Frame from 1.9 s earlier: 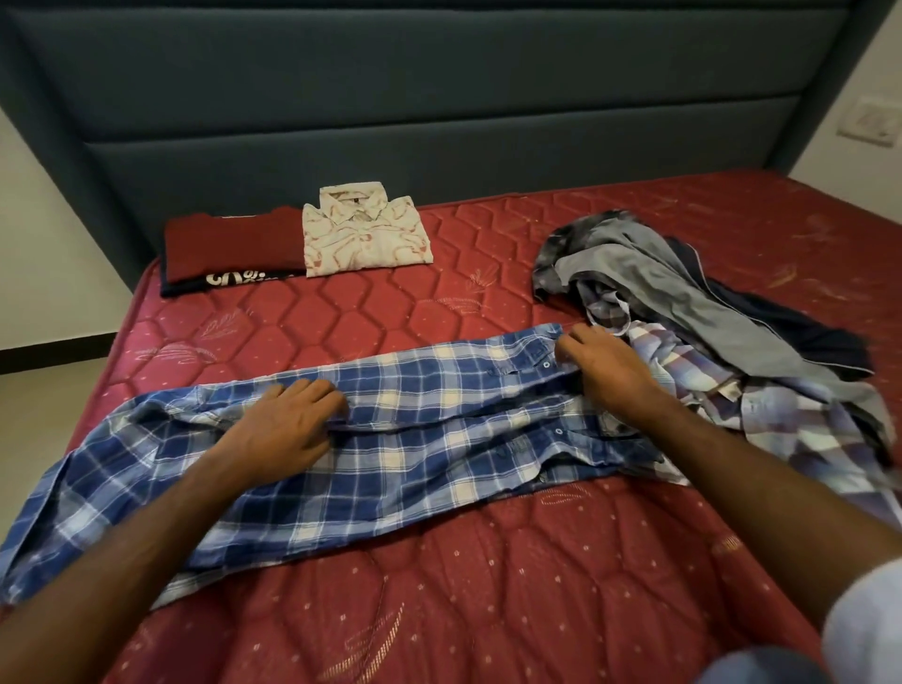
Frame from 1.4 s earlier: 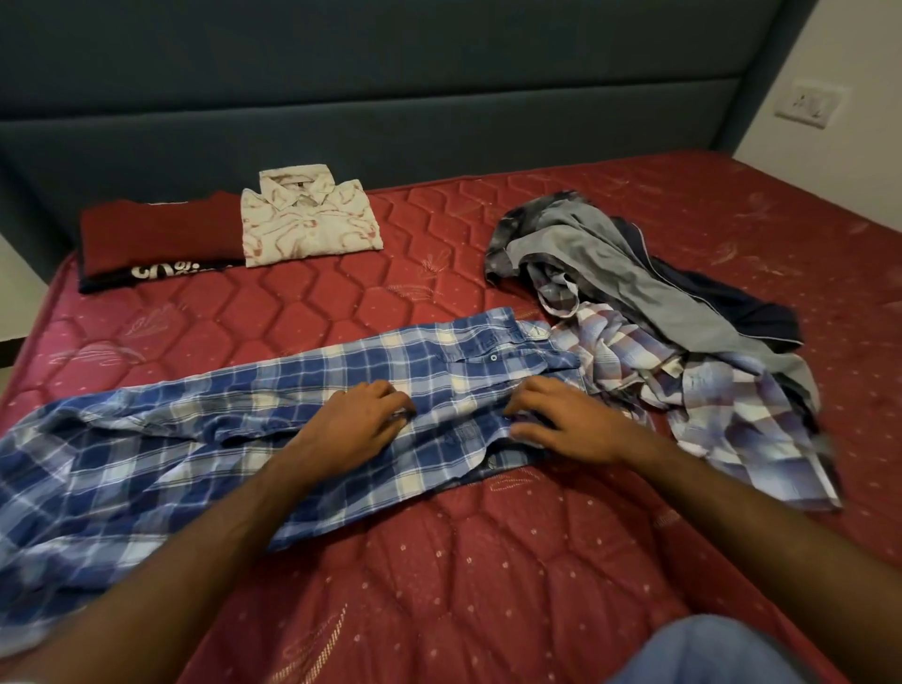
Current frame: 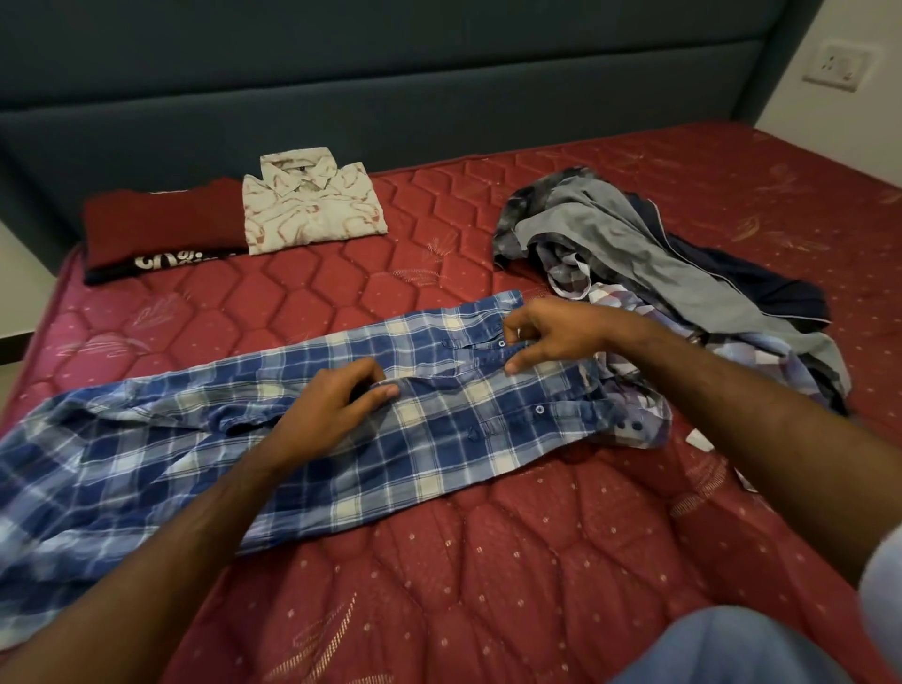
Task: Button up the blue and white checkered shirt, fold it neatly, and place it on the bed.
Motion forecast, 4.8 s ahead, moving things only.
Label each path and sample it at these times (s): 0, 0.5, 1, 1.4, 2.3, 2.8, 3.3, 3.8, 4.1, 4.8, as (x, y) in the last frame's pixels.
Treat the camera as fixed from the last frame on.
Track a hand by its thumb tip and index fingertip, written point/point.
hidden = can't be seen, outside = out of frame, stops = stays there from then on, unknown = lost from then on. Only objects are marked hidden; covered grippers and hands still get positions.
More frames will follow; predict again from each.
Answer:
blue and white checkered shirt: (331, 454) (322, 443) (315, 425) (351, 412) (345, 418) (340, 424) (266, 446) (152, 477) (164, 482) (179, 481)
purple, brown and white plaid shirt: (740, 360) (740, 360) (725, 366) (755, 357) (700, 362) stops
left hand: (395, 388)/(376, 398) (362, 387)/(329, 405) (417, 401)/(412, 383) (509, 399)/(488, 355) (520, 399)/(505, 352) (519, 394)/(504, 333) (469, 302)/(475, 309) (206, 385)/(260, 380) (236, 421)/(252, 413) (209, 431)/(196, 389)
right hand: (506, 372)/(523, 353) (525, 357)/(550, 338) (604, 346)/(606, 328) (635, 336)/(632, 305) (531, 343)/(529, 350) (532, 358)/(526, 342) (475, 315)/(463, 301) (229, 416)/(240, 400) (224, 423)/(215, 396) (371, 368)/(395, 349)

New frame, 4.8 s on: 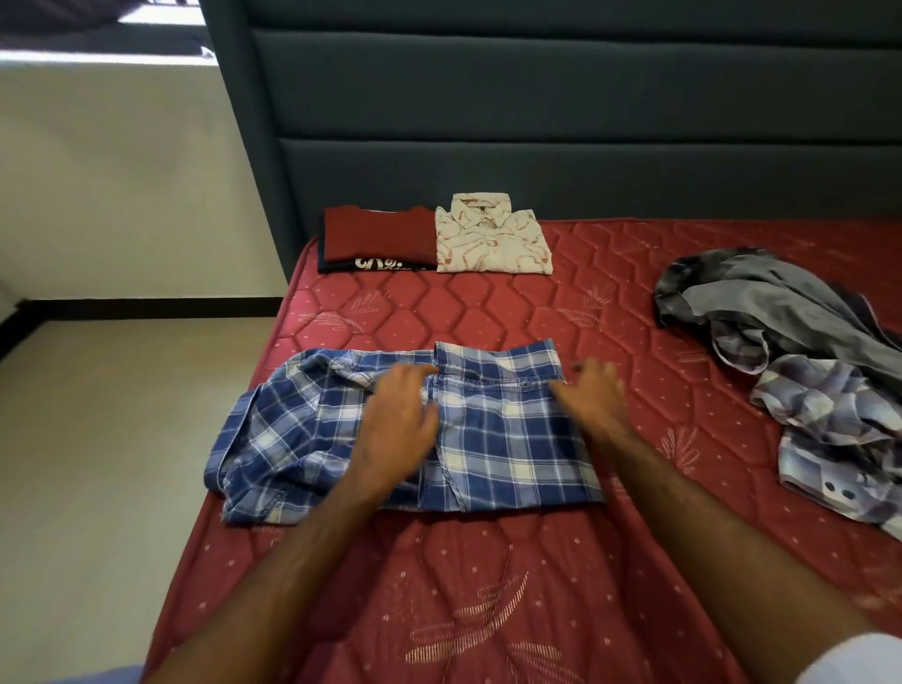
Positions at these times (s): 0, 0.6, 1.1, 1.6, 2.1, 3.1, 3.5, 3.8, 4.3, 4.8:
blue and white checkered shirt: (409, 434) (459, 424) (515, 454) (449, 450) (455, 449) (459, 501) (462, 512) (472, 509) (499, 241) (492, 218)
left hand: (437, 403)/(433, 368) (515, 423)/(504, 389) (511, 419)/(525, 406) (398, 438)/(384, 454) (380, 480)/(368, 432) (317, 442)/(369, 476) (405, 458)/(382, 479) (407, 459)/(409, 470) (445, 227)/(448, 241) (447, 242)/(439, 243)
right hand: (550, 386)/(570, 375) (568, 357)/(557, 358) (550, 342)/(553, 338) (433, 392)/(441, 386) (499, 423)/(506, 423) (456, 587)/(427, 518) (539, 495)/(565, 491) (526, 484)/(524, 478) (541, 234)/(542, 234) (536, 247)/(540, 246)

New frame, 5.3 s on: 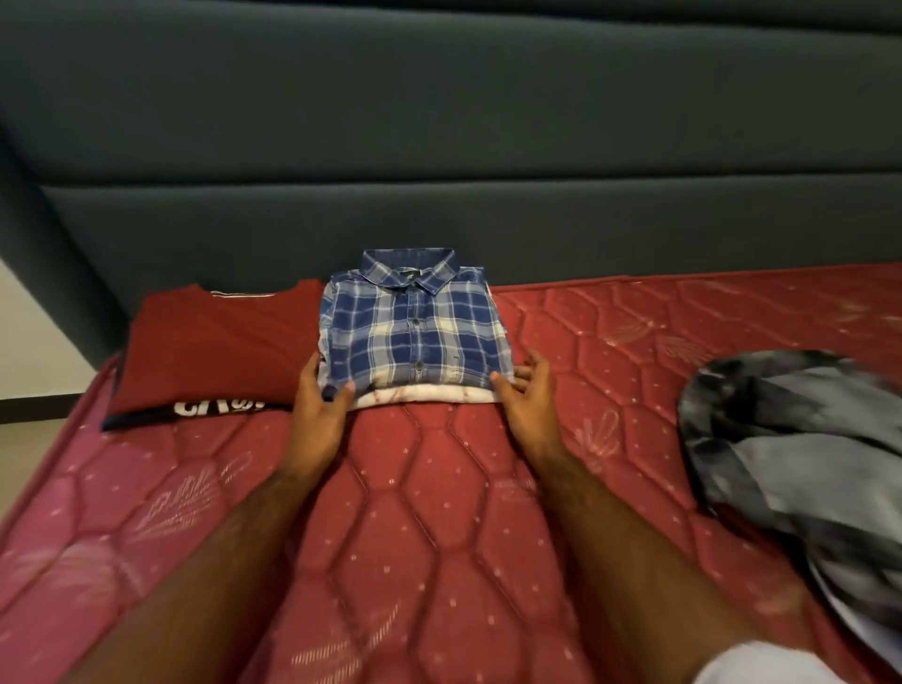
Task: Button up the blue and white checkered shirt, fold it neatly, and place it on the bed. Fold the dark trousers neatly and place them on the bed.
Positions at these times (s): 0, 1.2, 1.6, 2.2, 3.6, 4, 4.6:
left hand: (351, 379)/(326, 353) outside outside outside unknown
right hand: (491, 378)/(518, 358) outside outside outside unknown

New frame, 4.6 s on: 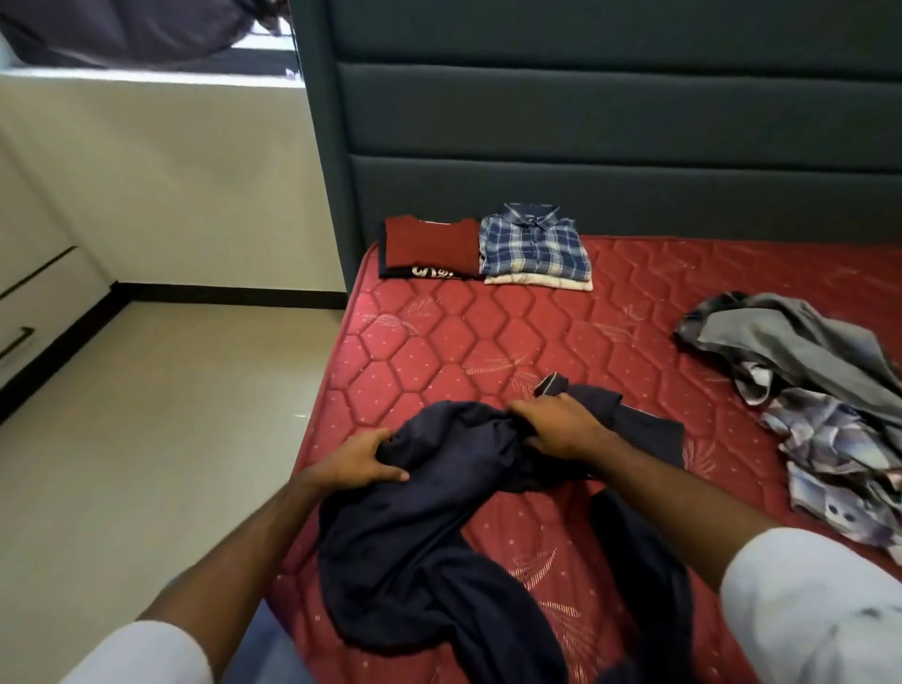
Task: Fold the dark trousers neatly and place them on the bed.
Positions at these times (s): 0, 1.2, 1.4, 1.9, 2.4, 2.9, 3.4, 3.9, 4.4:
dark navy trousers with white piping: (451, 501) (515, 466) (511, 440) (508, 487) (500, 531) (504, 492) (514, 457) (522, 298) (576, 37)
left hand: (409, 479)/(401, 453) (407, 348)/(409, 333) (419, 344)/(425, 324) (396, 412)/(414, 399) (419, 430)/(417, 424) (360, 404)/(354, 394) (365, 315)/(354, 306) (329, 54)/(337, 34) outside
right hand: (527, 439)/(521, 419) (592, 389)/(589, 378) (615, 327)/(620, 313) (625, 403)/(581, 399) (561, 455)/(593, 465) (621, 446)/(634, 422) (660, 338)/(658, 312) (698, 48)/(682, 19) outside

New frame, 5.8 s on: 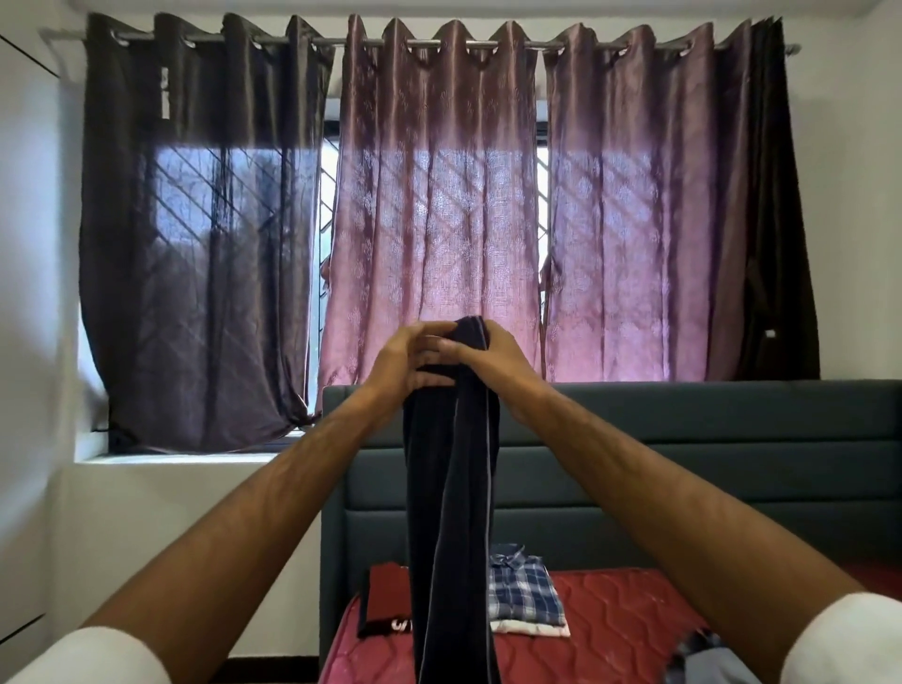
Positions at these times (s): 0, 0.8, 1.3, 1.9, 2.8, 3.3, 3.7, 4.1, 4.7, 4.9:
dark navy trousers with white piping: (451, 508) (480, 456) (466, 408) (445, 418) outside outside outside outside outside outside
left hand: (427, 325)/(454, 332) (429, 296)/(427, 290) (449, 177)/(433, 216) (422, 173)/(418, 195) (441, 571)/(424, 546) (442, 633)/(420, 629) outside outside outside outside
right hand: (439, 338)/(451, 336) (501, 276)/(496, 258) (510, 186)/(495, 198) (498, 177)/(490, 211) (481, 572)/(479, 553) (487, 629)/(505, 627) outside outside outside outside

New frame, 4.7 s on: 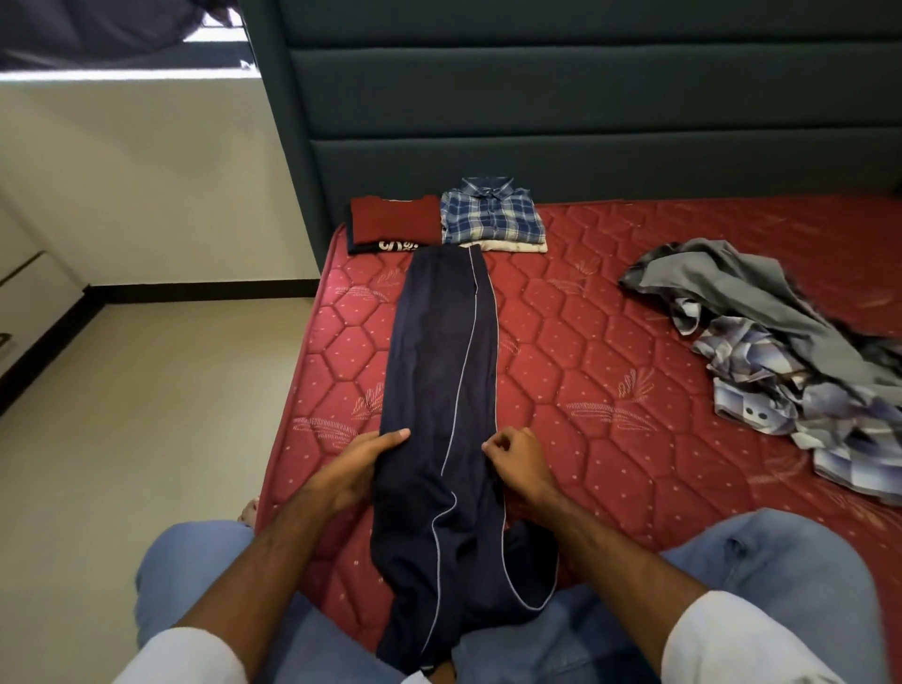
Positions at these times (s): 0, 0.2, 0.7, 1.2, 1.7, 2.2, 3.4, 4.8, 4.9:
dark navy trousers with white piping: (444, 451) (444, 454) (444, 453) (442, 454) (444, 453) (439, 448) (452, 452) (475, 263) (474, 293)
left hand: (411, 437)/(421, 443) (418, 442)/(432, 451) (408, 447)/(422, 453) (422, 462)/(425, 456) (392, 428)/(400, 452) (406, 432)/(418, 428) (400, 477)/(389, 492) (445, 251)/(438, 218) (445, 266)/(440, 239)
right hand: (486, 447)/(488, 454) (472, 448)/(488, 461) (504, 441)/(490, 450) (450, 458)/(465, 468) (482, 440)/(485, 450) (460, 439)/(466, 436) (503, 490)/(514, 492) (526, 232)/(514, 232) (523, 241)/(511, 241)

